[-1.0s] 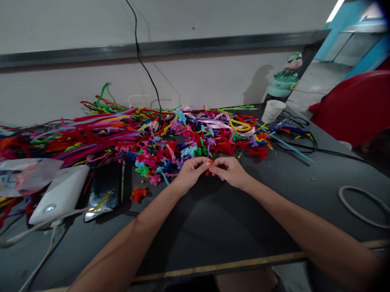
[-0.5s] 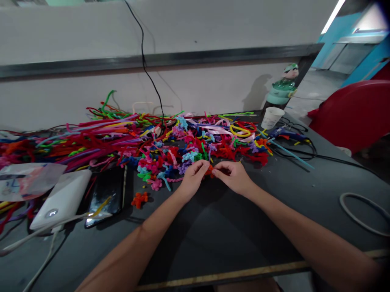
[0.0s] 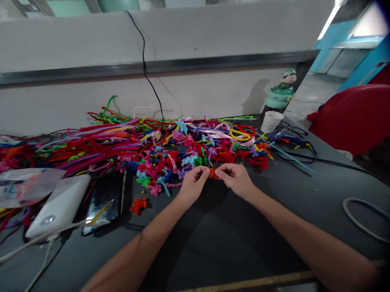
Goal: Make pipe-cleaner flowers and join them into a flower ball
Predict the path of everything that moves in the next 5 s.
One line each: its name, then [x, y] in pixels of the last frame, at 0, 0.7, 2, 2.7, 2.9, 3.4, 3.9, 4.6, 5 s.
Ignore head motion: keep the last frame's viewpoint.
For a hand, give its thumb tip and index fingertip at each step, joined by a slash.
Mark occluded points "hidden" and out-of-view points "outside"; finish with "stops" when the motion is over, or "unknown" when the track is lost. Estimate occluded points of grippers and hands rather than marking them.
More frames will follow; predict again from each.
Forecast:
orange pipe-cleaner flower: [213, 174] [212, 170] [211, 174] [215, 174] [213, 172] [212, 170] [215, 175] [223, 196] [217, 182]
left hand: [211, 170]/[211, 176] [215, 175]/[215, 170] [213, 170]/[212, 172] [216, 176]/[216, 180] [214, 171]/[212, 174] [213, 170]/[210, 171] [207, 169]/[212, 163] [220, 191]/[222, 190] [212, 181]/[210, 188]
right hand: [216, 172]/[216, 174] [216, 169]/[218, 174] [220, 172]/[215, 172] [216, 169]/[213, 169] [215, 171]/[211, 171] [215, 172]/[213, 170] [216, 174]/[215, 176] [223, 193]/[226, 199] [220, 184]/[219, 184]

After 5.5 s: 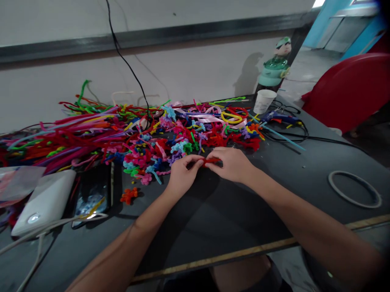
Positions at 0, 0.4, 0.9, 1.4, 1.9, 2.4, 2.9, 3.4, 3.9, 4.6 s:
orange pipe-cleaner flower: [209, 161] [206, 163] [203, 161] [208, 166] [206, 159] [204, 157] [204, 161] [205, 166] [207, 158] [210, 170]
left hand: [203, 161]/[205, 159] [203, 161]/[203, 159] [203, 159]/[204, 157] [208, 166]/[208, 163] [202, 159]/[200, 154] [201, 158]/[197, 156] [198, 157]/[199, 156] [203, 165]/[201, 170] [202, 157]/[203, 161] [207, 168]/[207, 170]
right hand: [209, 163]/[208, 162] [210, 161]/[206, 162] [216, 153]/[209, 150] [209, 156]/[208, 154] [206, 159]/[202, 159] [205, 160]/[201, 156] [205, 162]/[203, 162] [205, 167]/[204, 168] [206, 163]/[205, 166] [211, 172]/[210, 173]

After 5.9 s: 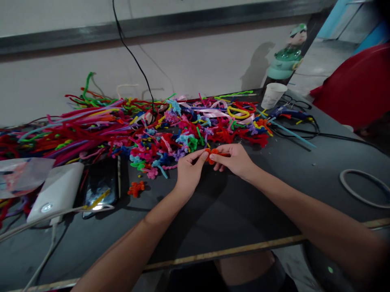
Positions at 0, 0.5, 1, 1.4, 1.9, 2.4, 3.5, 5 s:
orange pipe-cleaner flower: [211, 156] [211, 154] [210, 151] [210, 154] [215, 168] [209, 155] [209, 157] [205, 152]
left hand: [208, 154]/[209, 150] [209, 156]/[210, 154] [207, 153]/[209, 155] [211, 157]/[208, 155] [215, 169]/[214, 167] [208, 154]/[206, 152] [210, 156]/[209, 155] [204, 156]/[204, 156]
right hand: [209, 157]/[211, 157] [209, 155]/[210, 157] [211, 154]/[209, 153] [214, 147]/[212, 151] [214, 160]/[214, 164] [214, 158]/[213, 155] [218, 158]/[218, 160] [212, 157]/[209, 156]

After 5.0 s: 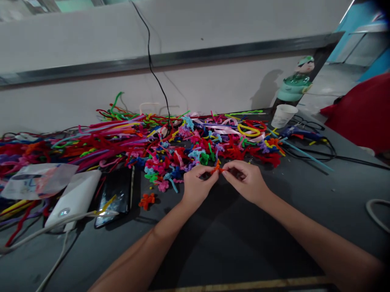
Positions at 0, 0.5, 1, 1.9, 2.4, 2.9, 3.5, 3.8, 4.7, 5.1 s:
right hand: [226, 174]/[223, 172] [227, 176]/[226, 175] [227, 169]/[225, 166] [225, 172]/[222, 166] [227, 170]/[224, 166] [228, 171]/[225, 169] [226, 170]/[224, 168] [224, 172]/[222, 172] [229, 165]/[225, 161] [226, 172]/[222, 168]

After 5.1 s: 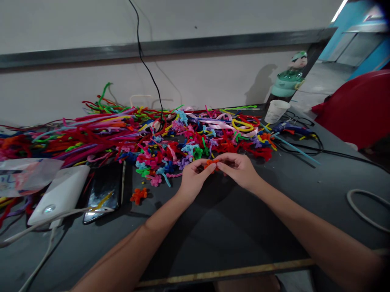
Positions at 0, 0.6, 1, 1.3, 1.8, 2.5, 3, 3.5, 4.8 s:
orange pipe-cleaner flower: [211, 165] [215, 167] [213, 170] [212, 173] [212, 172] [214, 165] [215, 168] [216, 159] [214, 167]
left hand: [216, 166]/[215, 165] [215, 162]/[215, 167] [215, 163]/[216, 170] [216, 165]/[217, 172] [216, 166]/[216, 172] [214, 165]/[214, 164] [214, 169]/[215, 168] [209, 161]/[207, 157] [216, 167]/[217, 171]
right hand: [217, 165]/[214, 162] [222, 164]/[216, 161] [220, 167]/[216, 164] [221, 170]/[217, 167] [220, 169]/[217, 167] [221, 164]/[219, 163] [217, 171]/[217, 171] [223, 160]/[223, 161] [222, 169]/[215, 165]

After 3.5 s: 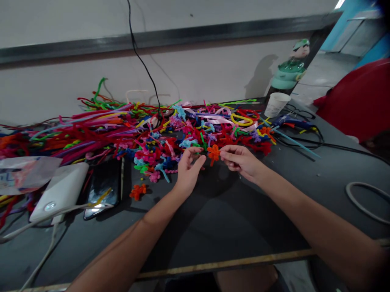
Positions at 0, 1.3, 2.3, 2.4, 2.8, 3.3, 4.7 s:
orange pipe-cleaner flower: [213, 154] [212, 162] [211, 158] [211, 157] [211, 160] [211, 162] [208, 155]
left hand: [207, 156]/[205, 152] [214, 162]/[215, 166] [211, 161]/[214, 159] [211, 161]/[214, 160] [209, 163]/[213, 162] [210, 164]/[213, 167] [210, 157]/[211, 158]
right hand: [221, 155]/[221, 156] [220, 164]/[213, 160] [220, 159]/[216, 157] [220, 159]/[217, 157] [220, 163]/[217, 164] [215, 163]/[215, 165] [216, 160]/[215, 159]

